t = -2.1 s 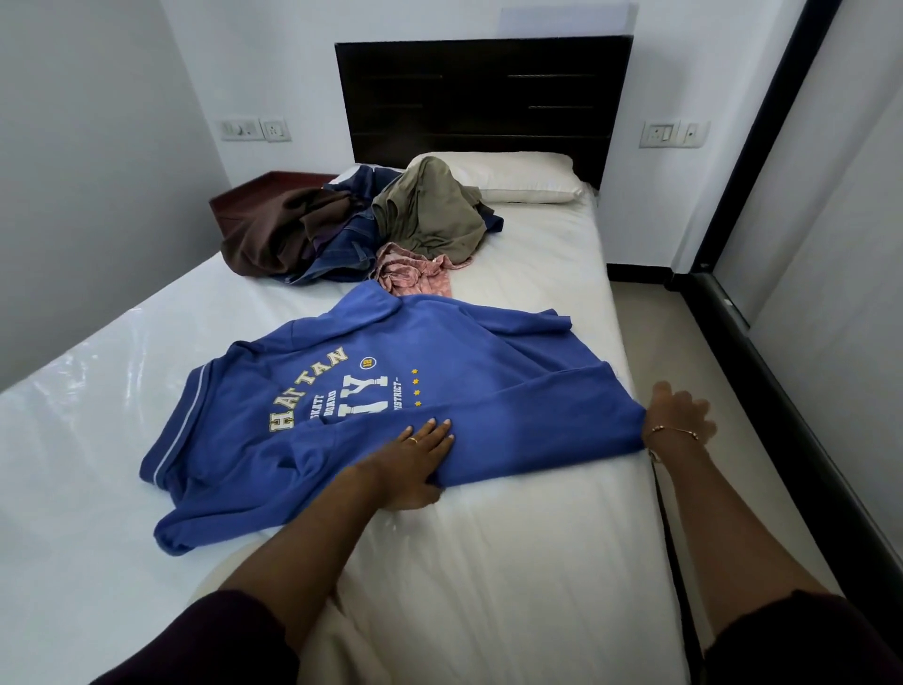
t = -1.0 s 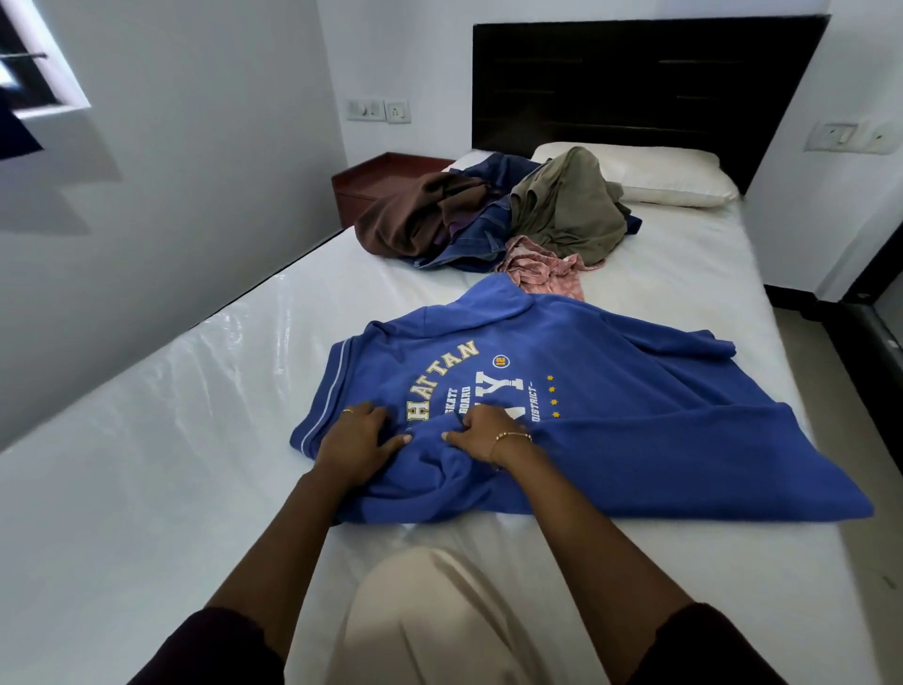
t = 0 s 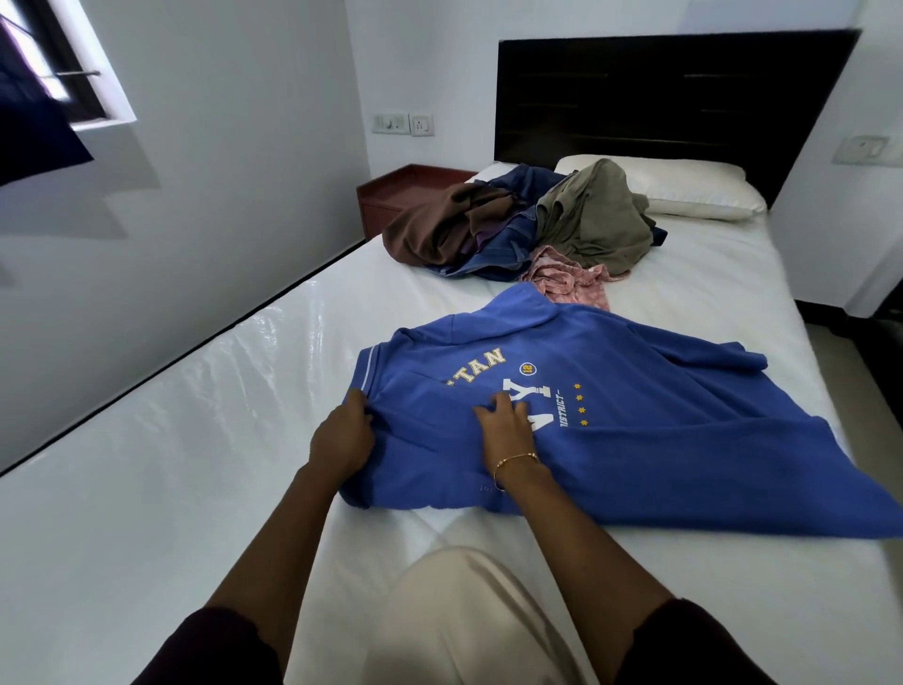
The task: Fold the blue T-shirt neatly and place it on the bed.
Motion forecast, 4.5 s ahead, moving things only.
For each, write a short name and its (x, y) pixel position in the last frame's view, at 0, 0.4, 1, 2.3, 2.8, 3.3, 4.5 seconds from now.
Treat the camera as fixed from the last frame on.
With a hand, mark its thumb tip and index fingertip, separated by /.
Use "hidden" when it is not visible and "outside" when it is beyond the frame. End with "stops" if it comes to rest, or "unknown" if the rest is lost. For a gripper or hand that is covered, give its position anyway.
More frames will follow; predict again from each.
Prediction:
blue polo T-shirt: (586, 421) (601, 420) (576, 401) (596, 427) (605, 430) (611, 432) (596, 438)
left hand: (362, 415)/(362, 414) (392, 399)/(389, 394) (464, 390)/(457, 375) (395, 376)/(395, 383) (424, 409)/(440, 410) (409, 413)/(409, 401) (582, 368)/(575, 370)
right hand: (490, 436)/(482, 413) (513, 445)/(506, 423) (512, 330)/(509, 318) (434, 486)/(436, 434) (423, 443)/(421, 413) (499, 435)/(494, 391) (647, 391)/(639, 397)

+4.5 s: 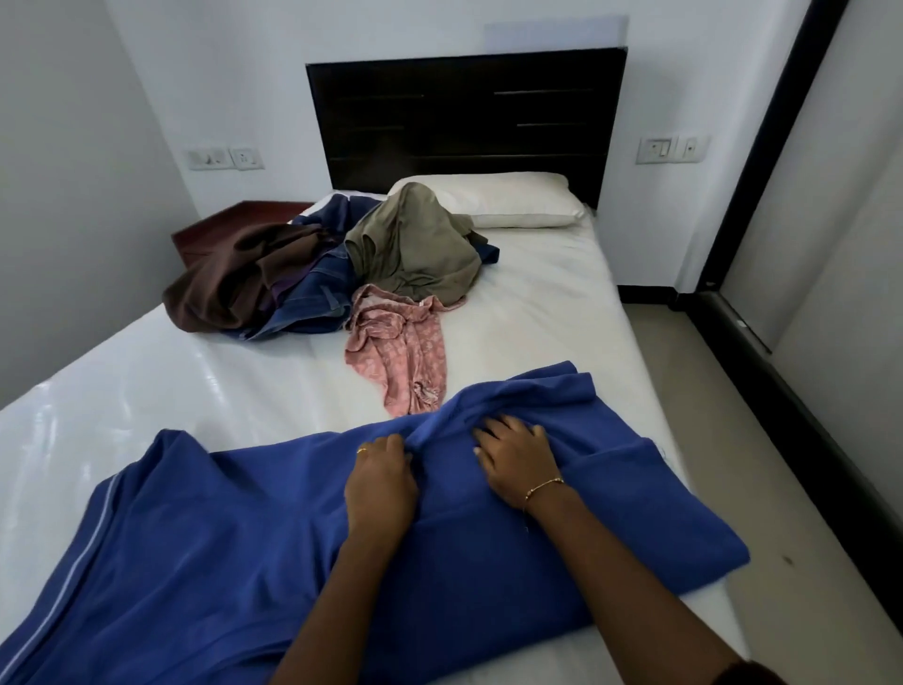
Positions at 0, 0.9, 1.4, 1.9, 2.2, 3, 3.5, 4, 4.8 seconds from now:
blue polo T-shirt: (430, 523) (414, 486) (398, 495) (381, 515) (378, 511) (390, 541) (426, 527) (413, 518) (392, 542)
left hand: (398, 441)/(395, 444) (492, 497)/(496, 473) (484, 496)/(503, 472) (490, 481)/(485, 443) (504, 512)/(474, 436) (394, 468)/(371, 435) (181, 515)/(164, 542) (147, 504)/(131, 521) (170, 586)/(144, 594)
right hand: (480, 448)/(478, 452) (564, 392)/(589, 386) (644, 407)/(638, 419) (612, 392)/(604, 373) (602, 369)/(588, 362) (511, 448)/(524, 432) (176, 639)/(207, 536) (158, 623)/(161, 558) (241, 647)/(304, 529)

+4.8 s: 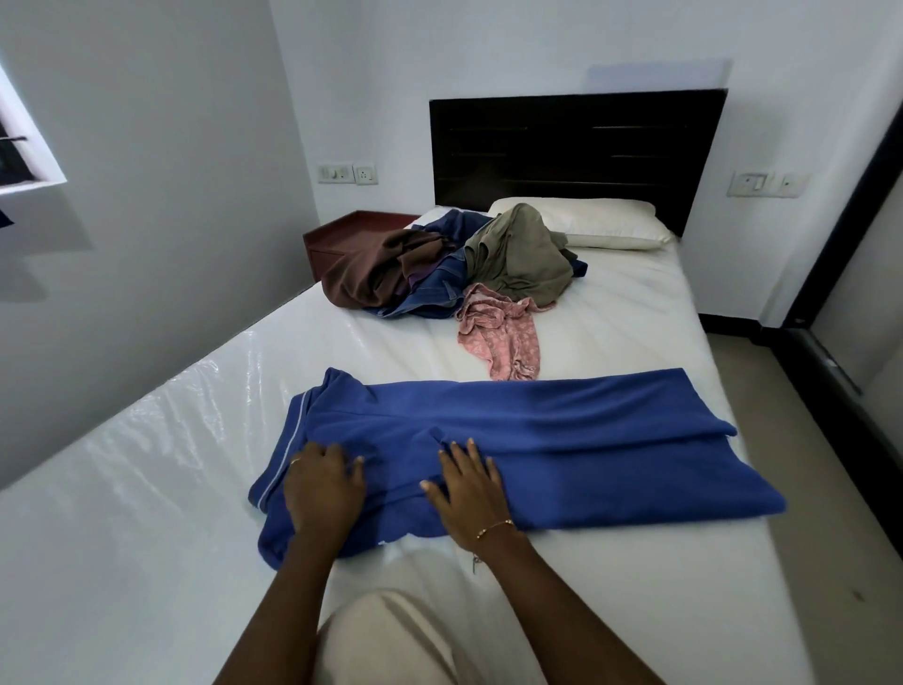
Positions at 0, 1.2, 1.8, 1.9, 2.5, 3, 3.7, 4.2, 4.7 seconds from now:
blue polo T-shirt: (508, 459) (479, 454) (436, 466) (437, 469) (427, 466) (385, 470) (415, 471) (445, 475) (404, 484)
left hand: (356, 462)/(338, 465) (602, 439)/(590, 430) (540, 451)/(555, 432) (528, 436)/(545, 430) (534, 432)/(527, 432) (440, 421)/(444, 417) (496, 432)/(472, 414) (423, 382)/(445, 413) (339, 464)/(340, 469)
right hand: (427, 485)/(438, 446) (681, 397)/(682, 393) (574, 438)/(582, 414) (571, 438)/(579, 414) (573, 398)/(573, 406) (473, 406)/(480, 403) (517, 427)/(526, 434) (432, 402)/(438, 410) (401, 411)/(417, 389)

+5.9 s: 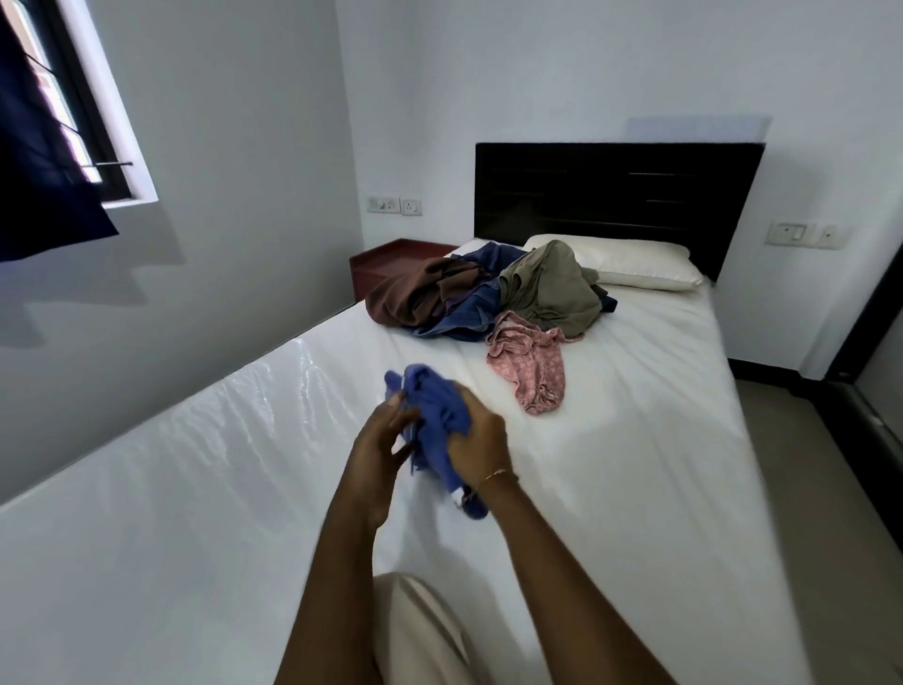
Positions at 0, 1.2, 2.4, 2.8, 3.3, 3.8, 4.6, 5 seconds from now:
blue polo T-shirt: (435, 424) (533, 516) (549, 512) (549, 515) (547, 510) (544, 507) (224, 520) (129, 552)
left hand: (416, 399)/(432, 385) (466, 455)/(449, 469) (457, 438)/(466, 461) (458, 431)/(461, 453) (450, 424)/(453, 444) (451, 455)/(453, 462) (119, 529)/(122, 533) (135, 524)/(91, 501)
right hand: (451, 413)/(451, 388) (628, 500)/(636, 491) (649, 459)/(648, 469) (628, 449)/(643, 457) (640, 456)/(667, 466) (620, 484)/(640, 492) (311, 462)/(319, 443) (188, 596)/(225, 490)

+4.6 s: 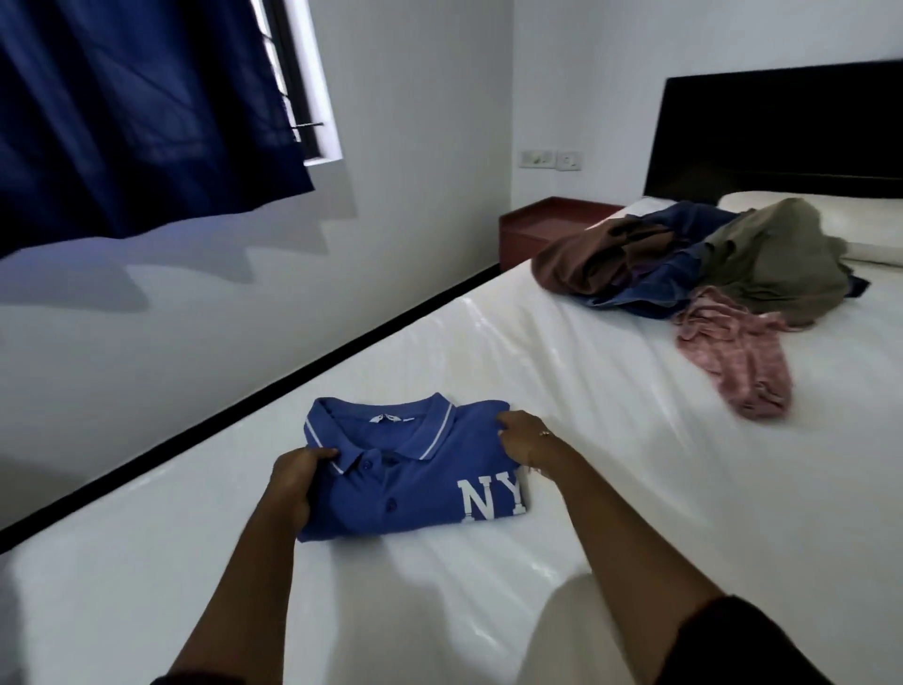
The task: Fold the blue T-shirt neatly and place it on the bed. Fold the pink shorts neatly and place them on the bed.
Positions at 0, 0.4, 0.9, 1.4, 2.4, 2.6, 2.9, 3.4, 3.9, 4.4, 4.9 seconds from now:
blue polo T-shirt: (409, 469) (323, 484) (285, 470) (216, 501) hidden hidden hidden hidden hidden hidden hidden
pink patterned shorts: (735, 349) (735, 349) (735, 349) (735, 349) (735, 349) (726, 344) (705, 372) (764, 491) (804, 523) (766, 524) (739, 525)
left hand: (329, 460)/(331, 463) (345, 459)/(309, 431) (388, 467)/(355, 422) (321, 481)/(298, 430) (682, 402)/(668, 376) (691, 406)/(678, 383) (702, 448)/(692, 398) (748, 498)/(709, 459) (839, 606)/(881, 627) (752, 472)/(776, 473) (769, 459)/(773, 439)
right hand: (489, 428)/(491, 409) (381, 531)/(408, 440) (413, 474)/(414, 426) (412, 476)/(408, 446) (718, 419)/(714, 394) (727, 439)/(722, 415) (700, 422)/(701, 425) (757, 568)/(753, 578) (827, 469)/(807, 490) (816, 508)/(778, 512) (774, 570)/(773, 497)

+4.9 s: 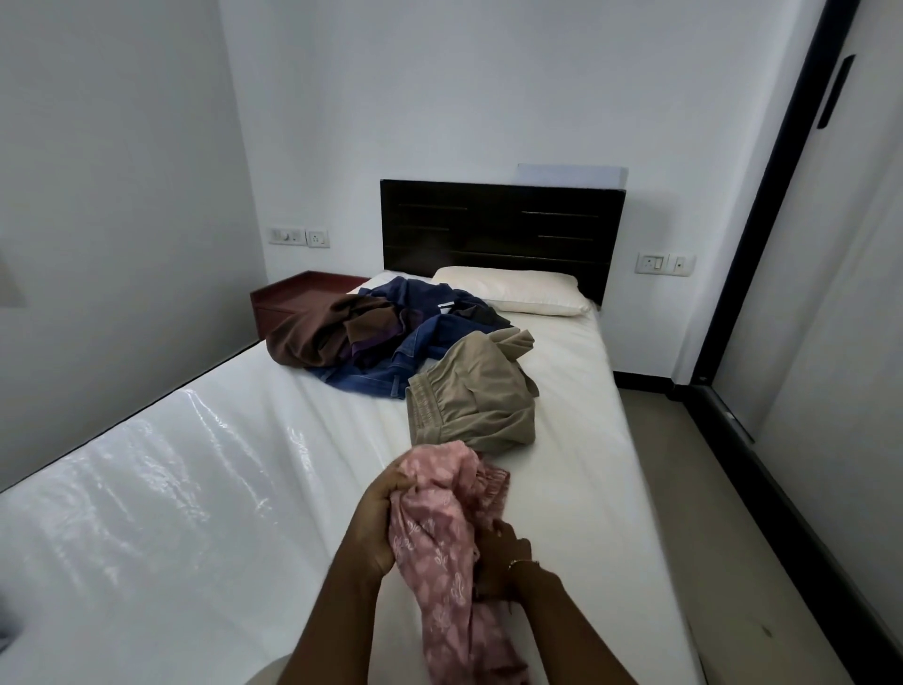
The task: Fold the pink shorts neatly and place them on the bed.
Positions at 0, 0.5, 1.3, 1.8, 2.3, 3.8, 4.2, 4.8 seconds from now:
pink patterned shorts: (444, 544) (452, 551) (463, 364) (523, 272) (544, 369) (635, 358) (675, 296) (610, 358)
left hand: (424, 486)/(436, 466) (436, 489)/(416, 466) (406, 213)/(403, 189) outside (461, 183)/(457, 210) (567, 147)/(584, 133) (500, 60)/(516, 43) (665, 164)/(655, 186)
right hand: (462, 573)/(460, 511) (480, 519)/(475, 524) (554, 325)/(551, 294) (691, 35)/(696, 22) (748, 152)/(737, 164) outside/(901, 137) outside (696, 122)/(682, 114)

